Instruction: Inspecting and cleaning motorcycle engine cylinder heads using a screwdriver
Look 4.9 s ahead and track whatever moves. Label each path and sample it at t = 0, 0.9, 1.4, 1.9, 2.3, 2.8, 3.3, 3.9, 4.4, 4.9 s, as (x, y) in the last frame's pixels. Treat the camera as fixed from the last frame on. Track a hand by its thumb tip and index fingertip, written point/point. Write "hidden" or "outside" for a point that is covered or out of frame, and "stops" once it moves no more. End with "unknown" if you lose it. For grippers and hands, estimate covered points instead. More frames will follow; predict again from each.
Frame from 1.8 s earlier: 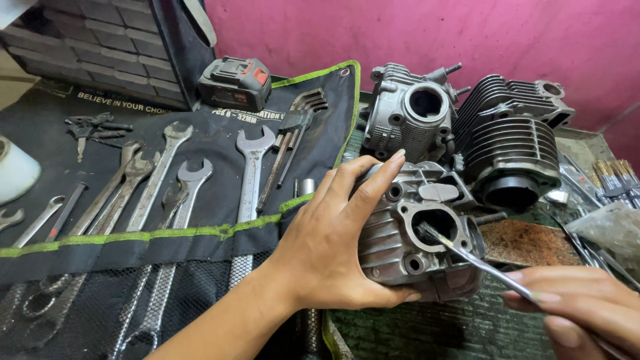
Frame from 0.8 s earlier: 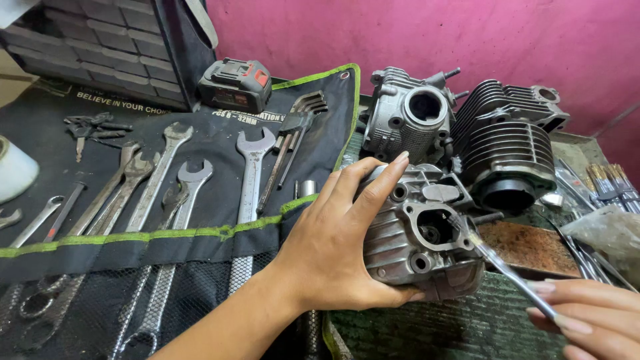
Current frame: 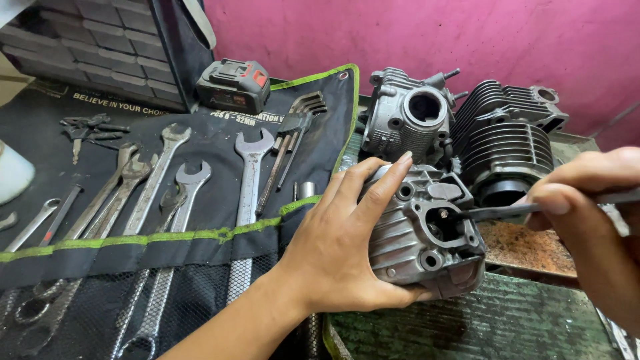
thin silver-handled brush: (550, 205) (554, 216) (527, 251) (537, 250) (548, 250) (543, 243) (544, 246) (533, 253) (522, 261) (524, 258)
right hand: (551, 188)/(531, 207) (593, 209)/(563, 222) (587, 244)/(557, 245) unknown

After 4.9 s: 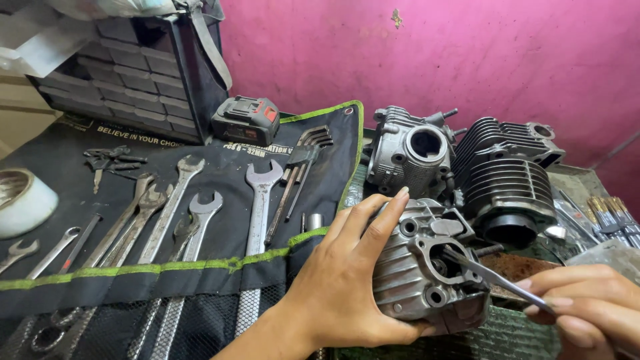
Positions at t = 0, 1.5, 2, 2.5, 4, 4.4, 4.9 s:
silver finned cylinder head: (426, 269) (425, 277) (432, 283) (422, 269) (427, 256) stops
thin silver-handled brush: (525, 295) (578, 283) (585, 291) (592, 300) (551, 302) (587, 273) (512, 316)
left hand: (428, 332)/(405, 194) (436, 315)/(372, 172) (449, 291)/(372, 173) (432, 256)/(359, 165) (422, 287)/(405, 185) (414, 320)/(407, 192) (410, 324)/(404, 192)
right hand: (556, 312)/(537, 302) (620, 321)/(611, 327) unknown

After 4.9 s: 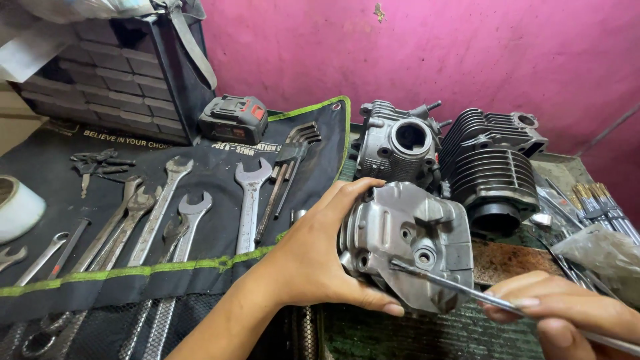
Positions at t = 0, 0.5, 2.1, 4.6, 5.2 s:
thin silver-handled brush: (495, 302) (512, 288) (463, 315) hidden (561, 272)
left hand: (394, 313)/(386, 185) (394, 312)/(385, 185) (391, 304)/(379, 183) (386, 297)/(381, 173) (386, 308)/(382, 180)
right hand: (569, 320)/(536, 297) (569, 321)/(536, 292) (514, 356)/(485, 332) unknown

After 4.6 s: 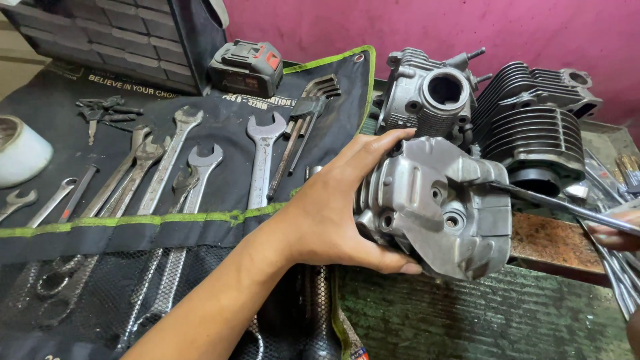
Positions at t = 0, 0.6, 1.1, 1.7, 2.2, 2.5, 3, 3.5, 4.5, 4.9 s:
silver finned cylinder head: (433, 207) (433, 217) (430, 215) (430, 218) (428, 214) (428, 215) (427, 213) (429, 214) (431, 214) (429, 220)
thin silver-handled brush: hidden (608, 254) (637, 245) outside outside (630, 252) outside (636, 242) (639, 216) outside
left hand: (411, 270)/(415, 133) (411, 282)/(416, 141) (412, 280)/(414, 143) (414, 284)/(416, 145) (411, 280)/(415, 143) (411, 278)/(414, 144) (409, 277)/(415, 142) (413, 279)/(417, 146) (410, 280)/(416, 144) (406, 283)/(418, 147)

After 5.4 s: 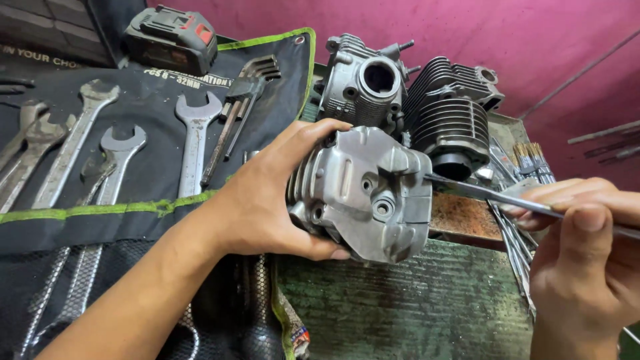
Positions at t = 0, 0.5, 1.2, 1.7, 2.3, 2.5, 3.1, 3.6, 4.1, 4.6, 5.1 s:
thin silver-handled brush: (535, 207) (497, 225) (487, 217) (482, 250) (460, 248) (460, 218) (474, 218) (491, 203) (511, 201) (479, 230) (489, 226)
right hand: (594, 213)/(575, 214) (523, 233)/(529, 225) (501, 217)/(502, 219) (486, 251)/(486, 243) (461, 249)/(462, 242) (465, 223)/(467, 215) (484, 218)/(493, 215) (524, 180)/(506, 196) (553, 190)/(535, 199) (492, 224)/(477, 223) (512, 222)/(495, 223)

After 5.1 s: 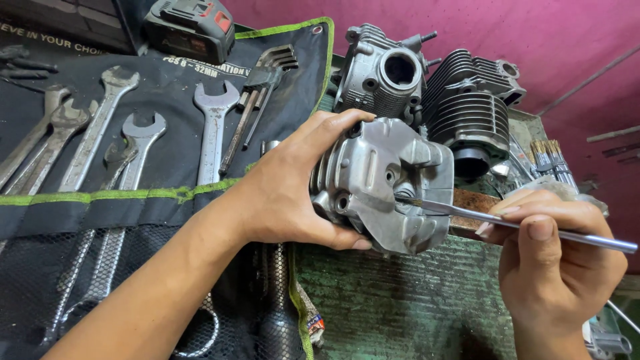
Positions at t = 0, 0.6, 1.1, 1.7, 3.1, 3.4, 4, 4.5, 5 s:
thin silver-handled brush: (512, 223) (520, 222) (517, 225) (504, 230) (506, 242) (506, 233) (518, 218) (519, 245) (551, 218)
right hand: (538, 219)/(518, 220) (562, 212)/(528, 220) (542, 219)/(519, 221) (524, 223)/(508, 222) (546, 248)/(519, 238) (552, 242)/(526, 233) (556, 221)/(535, 222) (590, 248)/(544, 247) (595, 224)/(576, 229)

